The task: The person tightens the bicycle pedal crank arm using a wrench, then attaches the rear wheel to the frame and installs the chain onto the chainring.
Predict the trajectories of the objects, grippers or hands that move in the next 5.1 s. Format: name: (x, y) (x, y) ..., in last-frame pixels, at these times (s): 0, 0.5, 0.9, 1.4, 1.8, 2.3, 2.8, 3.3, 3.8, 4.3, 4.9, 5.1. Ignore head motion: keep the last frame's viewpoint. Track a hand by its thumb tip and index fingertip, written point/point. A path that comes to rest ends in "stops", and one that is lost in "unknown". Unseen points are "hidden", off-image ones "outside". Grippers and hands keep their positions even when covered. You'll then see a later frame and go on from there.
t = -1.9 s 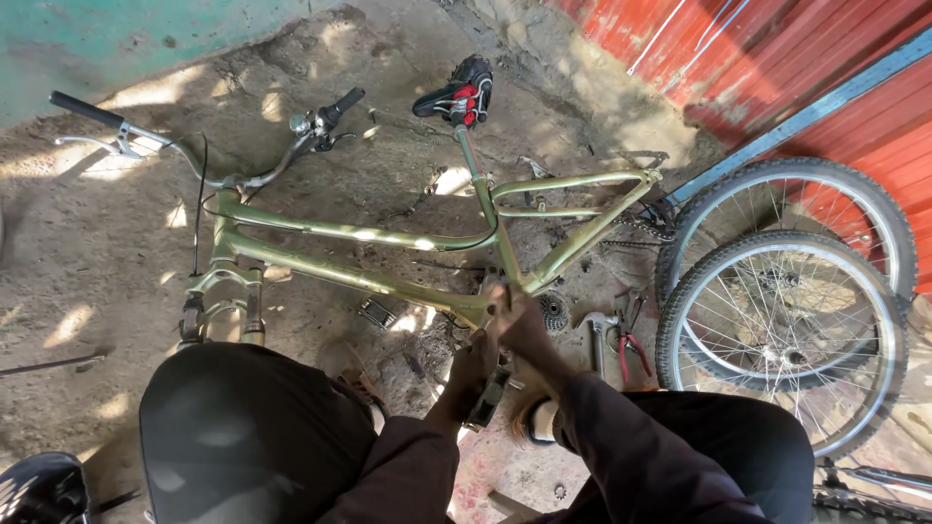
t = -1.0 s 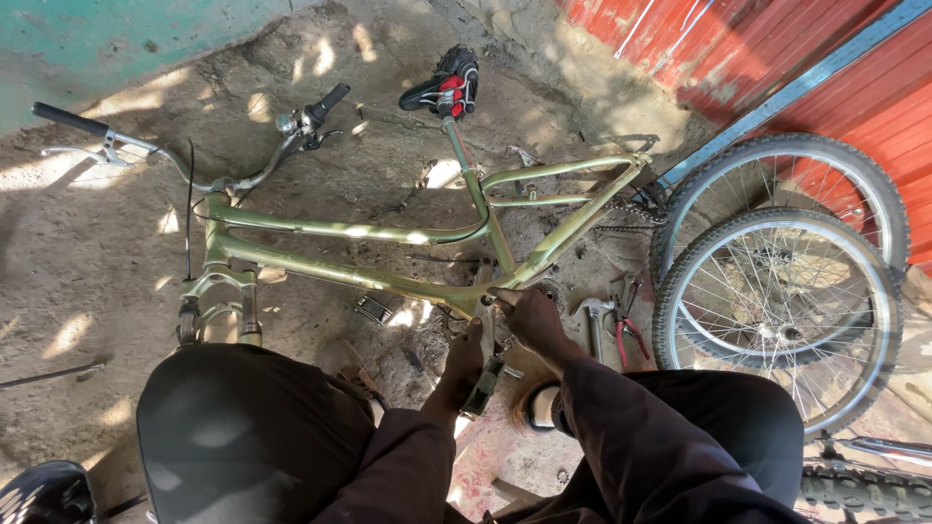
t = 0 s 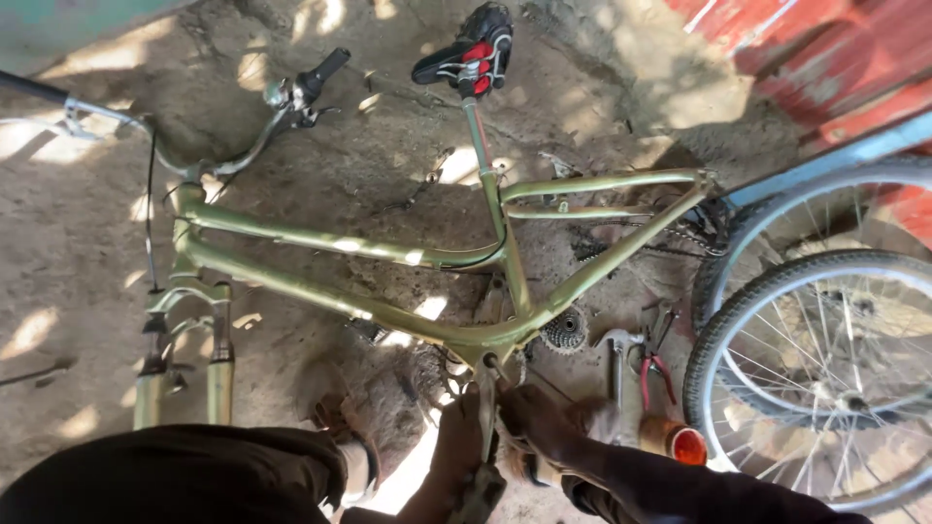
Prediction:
L-shaped hex wrench: (505, 381) (522, 369) (500, 361) (513, 339) (534, 345) (528, 351) (522, 371) (514, 374) (514, 373) (510, 365) (517, 332) (531, 344)
left hand: (484, 395)/(491, 408) (437, 379)/(496, 394) (457, 353)/(493, 386) (499, 364)/(507, 404) (499, 362)/(493, 385) (499, 359)/(496, 382) (489, 373)/(496, 387) (482, 379)/(484, 421) (434, 370)/(458, 392) (484, 358)/(500, 389) (486, 355)/(518, 392) (488, 358)/(517, 395)
right hand: (511, 386)/(520, 422) (512, 383)/(512, 407) (482, 362)/(497, 383) (502, 336)/(510, 331) (525, 344)/(520, 339) (519, 353)/(510, 344) (520, 372)/(554, 400) (513, 390)/(524, 428) (510, 389)/(495, 404) (497, 373)/(525, 374) (517, 326)/(520, 319) (532, 347)/(528, 341)

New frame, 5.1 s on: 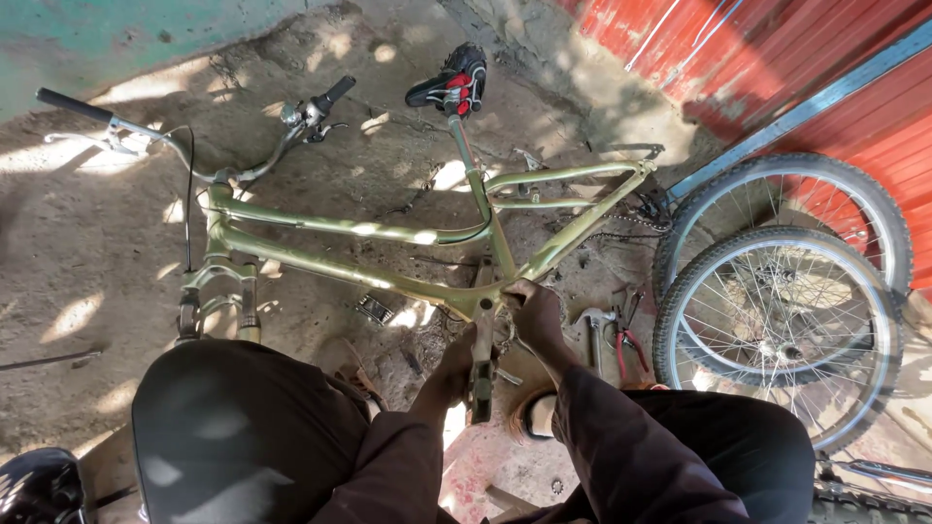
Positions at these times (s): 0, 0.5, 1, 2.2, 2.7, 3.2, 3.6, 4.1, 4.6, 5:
L-shaped hex wrench: (505, 297) (503, 304) (528, 341) (523, 351) (501, 311) (498, 300) (503, 275) (504, 301) (521, 335) (510, 322)
left hand: (470, 318)/(496, 348) (477, 324)/(495, 345) (481, 322)/(497, 349) (464, 328)/(456, 344) (428, 315)/(442, 345) (437, 321)/(471, 322) (443, 311)/(480, 320) (461, 300)/(495, 325) (468, 299)/(496, 331) (466, 310)/(494, 334)
right hand: (506, 298)/(502, 295) (494, 306)/(497, 303) (499, 307)/(511, 318) (504, 325)/(489, 343) (493, 304)/(472, 332) (482, 307)/(508, 303) (511, 268)/(512, 264) (503, 287)/(509, 291) (499, 300)/(505, 301) (493, 303)/(503, 302)

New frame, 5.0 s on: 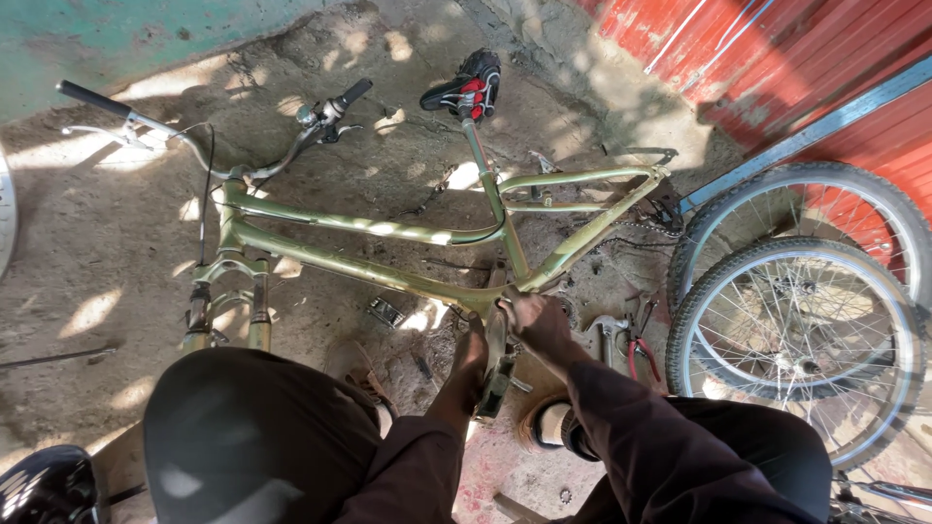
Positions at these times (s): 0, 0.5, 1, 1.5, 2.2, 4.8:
olive-green bicycle frame: (507, 229) (507, 229) (507, 229) (507, 229) (509, 225) (426, 147)
L-shaped hex wrench: (518, 327) (511, 318) (507, 321) (507, 314) (502, 309) hidden
left hand: (474, 316)/(502, 340) (483, 317)/(501, 341) (474, 341)/(489, 362) (452, 328)/(474, 353) (454, 313)/(484, 337) outside
right hand: (502, 308)/(511, 308) (511, 314)/(535, 332) (507, 329)/(528, 352) (501, 323)/(506, 345) (491, 317)/(495, 337) (594, 235)/(619, 204)

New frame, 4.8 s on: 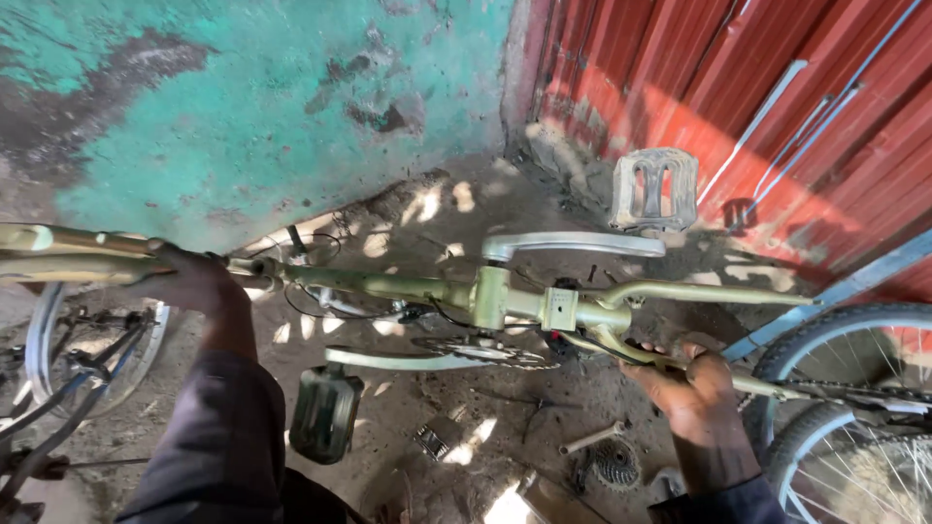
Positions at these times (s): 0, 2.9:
olive-green bicycle frame: (488, 297) (663, 277)
left hand: (150, 245)/(117, 275) (551, 385)/(547, 385)
right hand: (634, 375)/(656, 347) (915, 423)/(896, 439)

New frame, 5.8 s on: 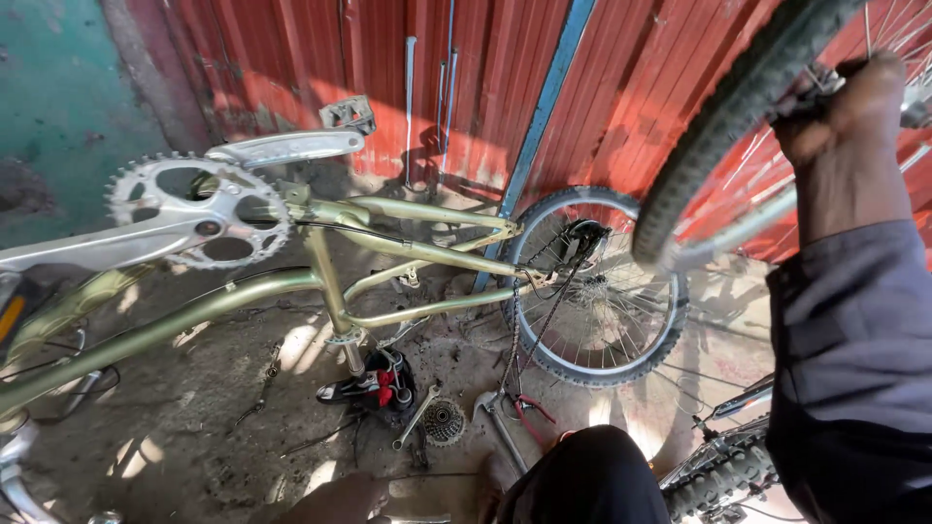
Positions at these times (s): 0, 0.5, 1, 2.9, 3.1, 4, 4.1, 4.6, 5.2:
spoked bicycle wheel with knobby tire: (830, 95) (671, 116) (609, 153) (188, 494) (191, 469) (179, 493) stops
dark bicycle chain: (517, 342) (517, 342) (517, 342) (484, 384) (501, 366) (497, 341) (511, 327) (495, 352) (451, 301)
right hand: (858, 57)/(844, 43) (668, 66)/(666, 76) (606, 143)/(602, 164) (516, 336)/(533, 373) (541, 329)/(564, 350) (584, 260)/(539, 252) (578, 267)/(534, 251) (644, 251)/(609, 230) (517, 255)/(507, 234)

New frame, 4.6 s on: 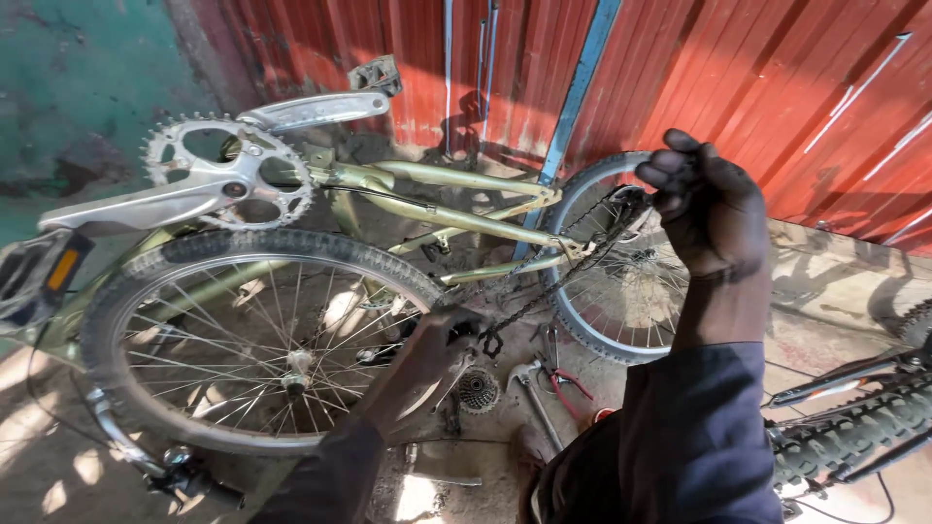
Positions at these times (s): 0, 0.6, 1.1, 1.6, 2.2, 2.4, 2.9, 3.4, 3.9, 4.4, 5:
dark bicycle chain: (546, 291) (491, 237) (498, 255) (495, 267) (487, 257) (518, 241) (525, 240) (510, 249) (516, 255) (473, 256) (489, 266)
left hand: (477, 341)/(482, 321) (459, 250)/(457, 255) (439, 257)/(431, 261) (505, 361)/(497, 339) (477, 281)/(479, 277) (474, 252)/(479, 234) (481, 250)/(489, 233) (477, 278)/(482, 271) (477, 240)/(479, 227) (420, 268)/(432, 256) (447, 271)/(458, 262)
right hand: (711, 147)/(672, 132) (575, 168)/(565, 146) (599, 194)/(576, 197) (546, 179)/(530, 168) (565, 161)/(531, 159) (595, 174)/(561, 173) (599, 177)/(571, 175) (573, 171)/(548, 162) (510, 272)/(495, 280) (544, 215)/(536, 230) (535, 245)/(532, 253)

